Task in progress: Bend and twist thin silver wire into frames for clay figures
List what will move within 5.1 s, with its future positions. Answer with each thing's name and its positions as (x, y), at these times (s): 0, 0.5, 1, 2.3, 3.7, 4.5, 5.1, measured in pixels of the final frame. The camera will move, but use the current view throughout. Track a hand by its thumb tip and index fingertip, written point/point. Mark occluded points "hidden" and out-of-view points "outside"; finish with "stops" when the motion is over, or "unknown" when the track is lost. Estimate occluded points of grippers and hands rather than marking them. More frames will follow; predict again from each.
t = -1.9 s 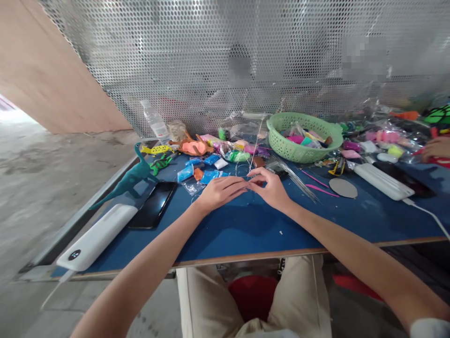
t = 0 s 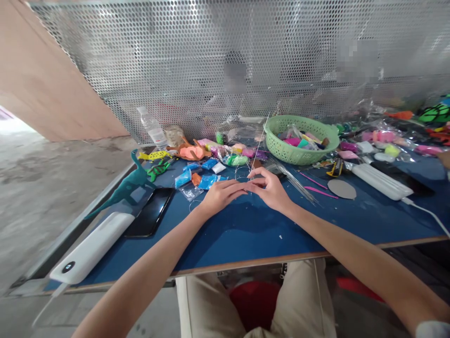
left hand: (244, 194)/(249, 186) (244, 195)/(250, 186) (244, 196)/(249, 186) (245, 196)/(251, 186) (246, 193)/(255, 187) (250, 196)/(256, 188) (251, 198)/(258, 191)
right hand: (247, 186)/(250, 179) (247, 186)/(251, 181) (247, 186)/(247, 182) (250, 182)/(251, 184) stops

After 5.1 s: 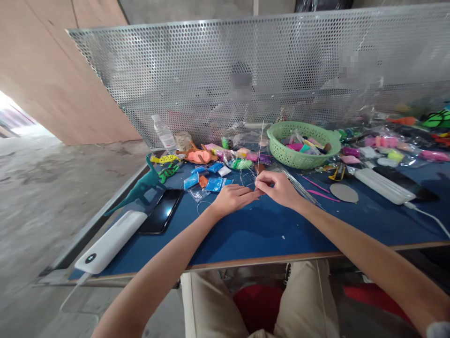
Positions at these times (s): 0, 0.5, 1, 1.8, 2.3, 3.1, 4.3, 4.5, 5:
left hand: (256, 199)/(262, 192) (255, 199)/(259, 190) (254, 196)/(260, 186) (255, 199)/(259, 190) (254, 198)/(258, 187) (250, 196)/(256, 186) (251, 198)/(262, 194) (249, 195)/(256, 193) (242, 177)/(243, 171)
right hand: (258, 184)/(258, 188) (259, 182)/(258, 185) (261, 179)/(260, 183) (259, 182)/(258, 186) (261, 180)/(259, 183) (259, 184)/(259, 185) (263, 188)/(261, 183) (266, 189)/(261, 186) (268, 195)/(264, 197)

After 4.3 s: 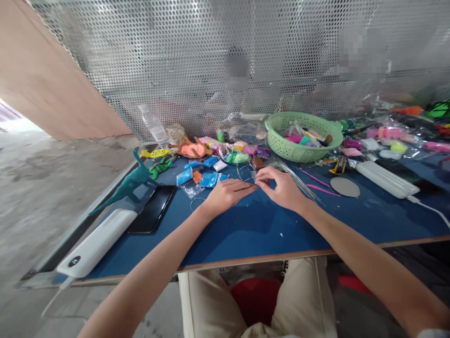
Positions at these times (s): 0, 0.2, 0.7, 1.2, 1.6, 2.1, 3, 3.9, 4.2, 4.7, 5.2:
left hand: (247, 194)/(258, 190) (244, 192)/(252, 190) (237, 172)/(239, 166) (233, 177)/(235, 168) (246, 193)/(252, 185) (248, 192)/(255, 183) (248, 194)/(257, 182) (248, 196)/(255, 186) (249, 196)/(253, 186) (249, 194)/(252, 185) (249, 192)/(255, 180)
right hand: (259, 184)/(257, 179) (263, 185)/(258, 181) (266, 191)/(261, 194) (258, 181)/(257, 182) (255, 181)/(255, 181) stops

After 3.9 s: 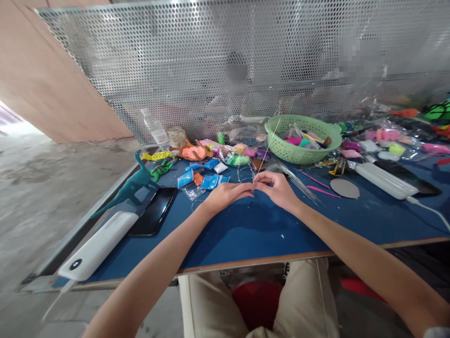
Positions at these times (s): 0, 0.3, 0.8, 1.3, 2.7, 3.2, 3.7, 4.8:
thin silver wire frame: (251, 175) (251, 175) (252, 175) (252, 175) (252, 178) (251, 174) (254, 176) (261, 188)
left hand: (249, 198)/(255, 188) (250, 197)/(254, 187) (250, 196)/(253, 186) (251, 194)/(256, 182) (247, 188)/(251, 174) (244, 189)/(246, 176) (246, 192)/(251, 182) (257, 205)/(255, 203)
right hand: (255, 185)/(254, 184) (254, 184)/(255, 184) (255, 183)/(255, 183) (254, 183)/(255, 182) (268, 142)/(255, 153) (253, 169)/(250, 165) (252, 185)/(249, 188) (266, 198)/(263, 198)

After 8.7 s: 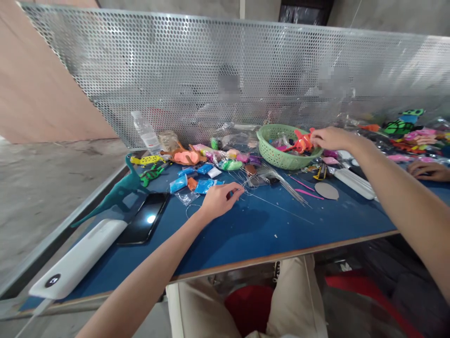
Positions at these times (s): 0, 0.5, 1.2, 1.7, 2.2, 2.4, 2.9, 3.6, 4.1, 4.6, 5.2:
thin silver wire frame: (247, 187) (247, 189) (247, 188) (247, 188) (246, 188) (246, 189) (246, 189) (245, 185) (248, 184) (238, 175) (229, 172)
orange-red clay dinosaur: (304, 144) (311, 142) (293, 136) (288, 139) (278, 141) stops
left hand: (241, 192)/(242, 192) (242, 193)/(243, 192) (241, 192)/(242, 193) (242, 193)/(243, 193) (242, 193)/(243, 194) (242, 193)/(243, 194) (243, 194)/(244, 195) (240, 188)/(240, 189) (243, 188)/(243, 185) (230, 178)/(230, 175) (226, 177)/(225, 172)
right hand: (314, 143)/(315, 145) (313, 155)/(314, 156) (299, 104)/(297, 111) (299, 100)/(301, 106) (303, 87)/(303, 100) (291, 107)/(290, 117) (296, 133)/(293, 130) (259, 189)/(248, 185) (253, 190)/(250, 189) (241, 167)/(238, 171) (231, 165)/(228, 166)

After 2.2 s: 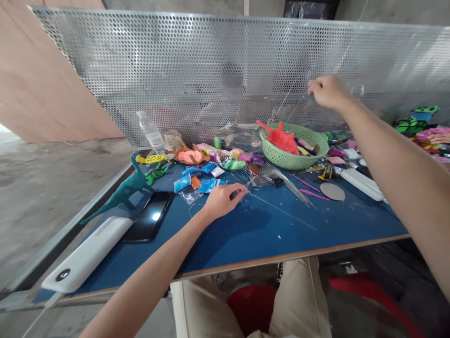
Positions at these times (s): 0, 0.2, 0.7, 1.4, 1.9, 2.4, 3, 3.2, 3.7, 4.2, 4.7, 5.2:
thin silver wire frame: (250, 188) (249, 189) (250, 189) (248, 185) (251, 184) (241, 175) (232, 172) stops
left hand: (245, 193)/(246, 193) (245, 193)/(247, 194) (246, 194)/(247, 195) (244, 187)/(243, 189) (246, 188)/(247, 185) (233, 178)/(233, 174) (229, 176)/(228, 172) (229, 176)/(228, 171) (228, 177)/(227, 170) (231, 177)/(229, 168) (228, 178)/(229, 169) (227, 177)/(230, 168)
right hand: (308, 84)/(309, 98) (297, 105)/(295, 116) (301, 131)/(298, 129) (263, 189)/(252, 185) (256, 190)/(254, 189) (245, 167)/(241, 171) (234, 165)/(231, 166) (234, 166)/(231, 166) (232, 167)/(232, 166) (232, 168)/(232, 165) (230, 170)/(231, 168) (231, 169)/(235, 167)

